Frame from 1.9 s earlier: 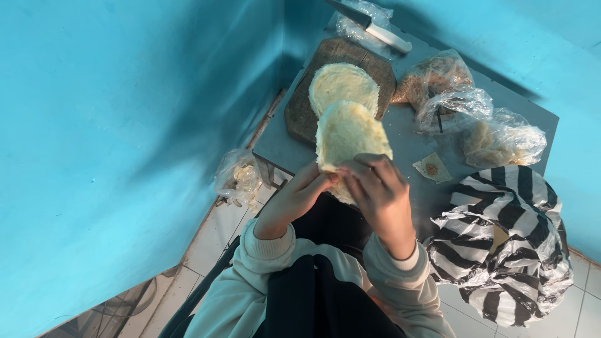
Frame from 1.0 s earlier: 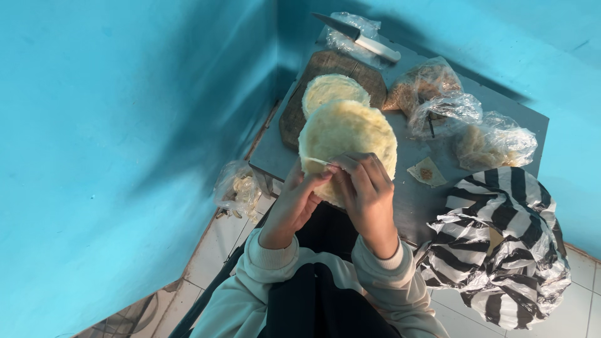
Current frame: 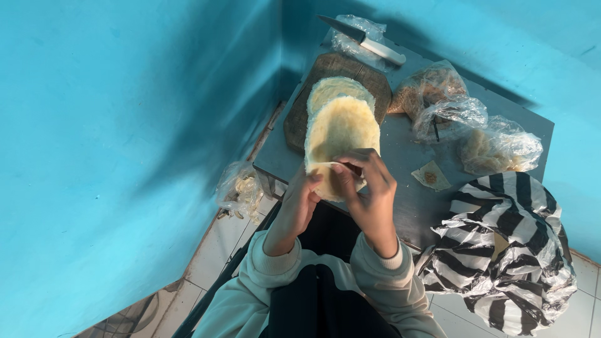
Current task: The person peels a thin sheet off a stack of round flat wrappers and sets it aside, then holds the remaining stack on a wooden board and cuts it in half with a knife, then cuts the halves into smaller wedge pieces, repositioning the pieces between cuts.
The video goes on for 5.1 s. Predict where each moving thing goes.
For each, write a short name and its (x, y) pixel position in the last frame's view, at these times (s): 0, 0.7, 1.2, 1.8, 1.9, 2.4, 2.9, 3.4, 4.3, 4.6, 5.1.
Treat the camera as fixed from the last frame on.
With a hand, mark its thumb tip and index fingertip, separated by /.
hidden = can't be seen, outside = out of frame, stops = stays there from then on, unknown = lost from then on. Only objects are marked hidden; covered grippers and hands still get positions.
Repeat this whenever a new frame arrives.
stack of round wrappers: (343, 144) (353, 146) (352, 155) (357, 164) (358, 163) (365, 166) (361, 173) (370, 181) (361, 181) stops
thin round wrapper sheet: hidden hidden hidden hidden hidden hidden hidden (378, 170) (390, 175) (393, 173) (406, 168)
left hand: (316, 176)/(328, 157) (326, 177)/(336, 150) (326, 170)/(335, 151) (332, 171)/(340, 150) (334, 170)/(343, 151) (340, 170)/(353, 159) (334, 165)/(357, 153) (348, 172)/(365, 156) (330, 174)/(357, 158) (324, 173)/(352, 156) (318, 174)/(350, 159)
right hand: (335, 165)/(340, 156) (344, 159)/(350, 153) (344, 167)/(355, 156) (360, 157)/(367, 150) (364, 156)/(371, 151) (355, 177)/(362, 162) (371, 158)/(378, 155) (366, 176)/(384, 159) (395, 159)/(403, 156) (403, 152)/(411, 145) (422, 145)/(429, 138)

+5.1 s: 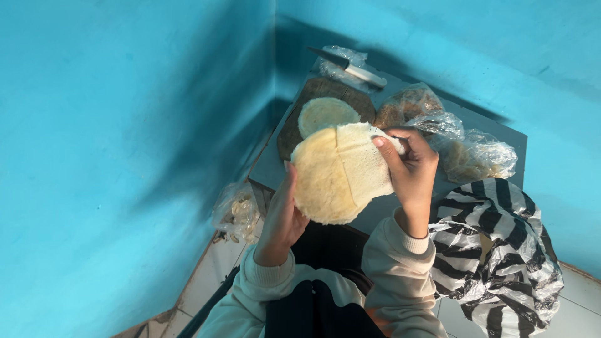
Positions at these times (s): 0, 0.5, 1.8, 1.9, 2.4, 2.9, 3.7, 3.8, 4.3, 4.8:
stack of round wrappers: (327, 177) (326, 178) (319, 177) (315, 173) (314, 190) (296, 187) (246, 178) (247, 179) (250, 173) (294, 148)
thin round wrapper sheet: (366, 161) (375, 162) (384, 168) (387, 167) (387, 178) (389, 173) (365, 98) (344, 98) (316, 125) (323, 122)
left hand: (285, 167)/(318, 157) (283, 170)/(314, 161) (309, 204)/(311, 173) (303, 200)/(306, 174) (296, 209)/(293, 189) (275, 204)/(285, 175) (234, 190)/(237, 169) (235, 190)/(238, 169) (237, 184)/(240, 163) (268, 163)/(270, 141)
right hand: (378, 139)/(385, 134) (392, 140)/(399, 135) (390, 140)/(395, 130) (394, 136)/(399, 126) (386, 153)/(384, 144) (390, 154)/(386, 146) (357, 82)/(359, 75) (334, 87)/(339, 78) (302, 125)/(309, 117) (340, 122)/(343, 116)

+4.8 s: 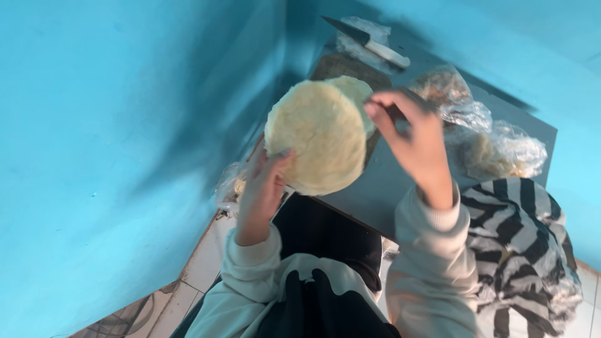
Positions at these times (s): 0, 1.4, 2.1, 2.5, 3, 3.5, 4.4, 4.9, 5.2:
stack of round wrappers: (316, 137) (354, 165) (360, 173) (365, 184) (373, 196) (347, 209) (290, 155) (326, 162) (343, 172)
torn wrapper piece: hidden hidden (385, 199) (405, 181) (431, 168) (464, 78) (376, 60) stops
left hand: (287, 153)/(289, 127) (349, 202)/(352, 175) (350, 211)/(355, 185) (348, 215)/(356, 187) (340, 225)/(351, 194) (307, 223)/(322, 204) (261, 178)/(268, 153) (297, 187)/(303, 158) (316, 203)/(322, 167)
right hand: (373, 111)/(376, 104) (384, 192)/(391, 192) (407, 186)/(414, 188) (434, 159)/(437, 159) (474, 119)/(480, 119) (519, 30)/(531, 29) (399, 31)/(414, 20) (354, 206)/(367, 196) (343, 228)/(355, 211)

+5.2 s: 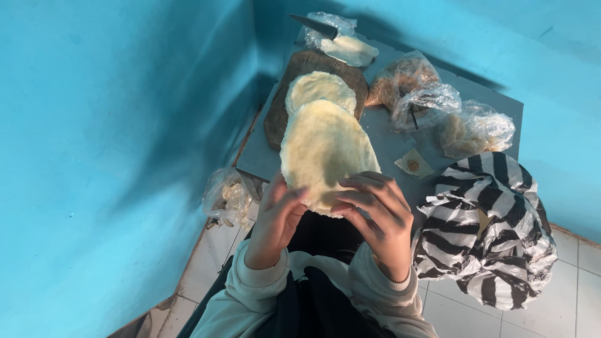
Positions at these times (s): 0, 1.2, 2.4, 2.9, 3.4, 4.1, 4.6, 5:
stack of round wrappers: (328, 158) (333, 153) (332, 157) (332, 158) (328, 157) (332, 173) (327, 174) (317, 178)
thin round wrapper sheet: hidden hidden hidden hidden hidden (356, 145) (364, 113) (366, 100)
left hand: (305, 191)/(307, 156) (324, 209)/(321, 166) (326, 206)/(328, 177) (318, 201)/(322, 173) (312, 189)/(318, 175) (310, 200)/(317, 180) (299, 207)/(309, 191) (288, 211)/(299, 193)
right hand: (333, 211)/(342, 193) (371, 197)/(385, 184) (350, 205)/(346, 190) (343, 200)/(338, 182) (330, 192)/(326, 176) (375, 116)/(386, 110) (386, 69)/(394, 64) (389, 54)/(400, 50)

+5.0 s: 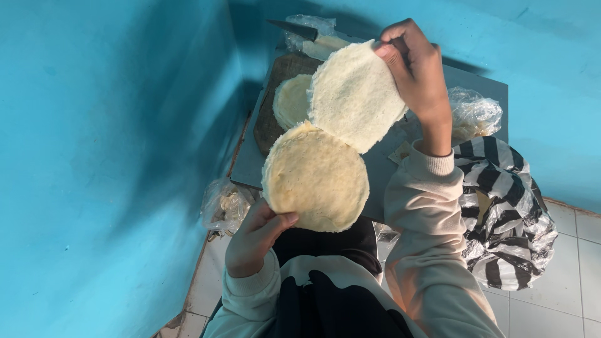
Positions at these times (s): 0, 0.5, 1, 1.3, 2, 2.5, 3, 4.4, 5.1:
stack of round wrappers: (316, 178) (299, 170) (343, 175) (349, 183) (332, 168) (334, 169) (329, 166) (342, 195) (327, 169)
thin round wrapper sheet: (357, 95) (412, 77) (353, 155) (343, 169) (331, 161) (331, 161) (327, 157) (332, 185) (319, 160)
thin round wrapper sheet: hidden hidden hidden hidden hidden hidden hidden (331, 173) (315, 149)
left hand: (290, 215)/(299, 195) (270, 192)/(279, 174) (312, 171)/(304, 131) (293, 169)/(300, 130) (281, 179)/(285, 134) (324, 203)/(285, 136) (322, 194)/(282, 136) (323, 210)/(289, 140) (324, 183)/(309, 146)
right hand: (376, 45)/(386, 40) (403, 34)/(412, 27) (340, 112)/(337, 105) (336, 124)/(335, 115) (321, 219)/(319, 201) (334, 196)/(332, 181) (331, 192)/(335, 180) (333, 165)/(329, 149) (323, 145)/(329, 135)

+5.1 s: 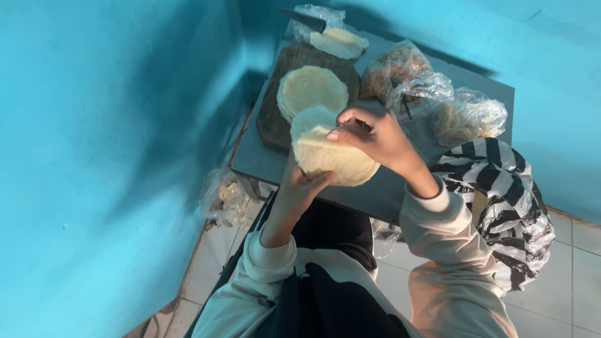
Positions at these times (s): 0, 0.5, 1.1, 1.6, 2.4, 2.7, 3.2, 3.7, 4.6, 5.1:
stack of round wrappers: (336, 160) (340, 169) (337, 169) (308, 191) (132, 130) (149, 131) (142, 131) (161, 130) (392, 254) (463, 235)
thin round wrapper sheet: (329, 150) (326, 158) (311, 155) (299, 164) (117, 117) (136, 121) (130, 121) (149, 120) hidden hidden
thin round wrapper sheet: (327, 138) (326, 143) (358, 120) (356, 94) (297, 33) (292, 36) (270, 89) stops
black and white striped plastic bag: (496, 208) (496, 208) (496, 208) (496, 208) (496, 208) (496, 208) (496, 208) (496, 208) (496, 208) (469, 219)
left hand: (332, 172)/(319, 136) (328, 164)/(334, 161) (314, 175)/(322, 172) (272, 182)/(288, 178) (84, 135)/(107, 122) (97, 135)/(112, 132) (91, 136)/(107, 127) (109, 140)/(129, 126) (370, 196)/(365, 157) (417, 208)/(427, 188)
right hand: (334, 135)/(341, 126) (327, 134)/(331, 121) (355, 71)/(363, 67) (343, 18)/(355, 14) outside outside (215, 69)/(212, 56) outside/(193, 25) (421, 254)/(419, 235) (495, 235)/(487, 218)

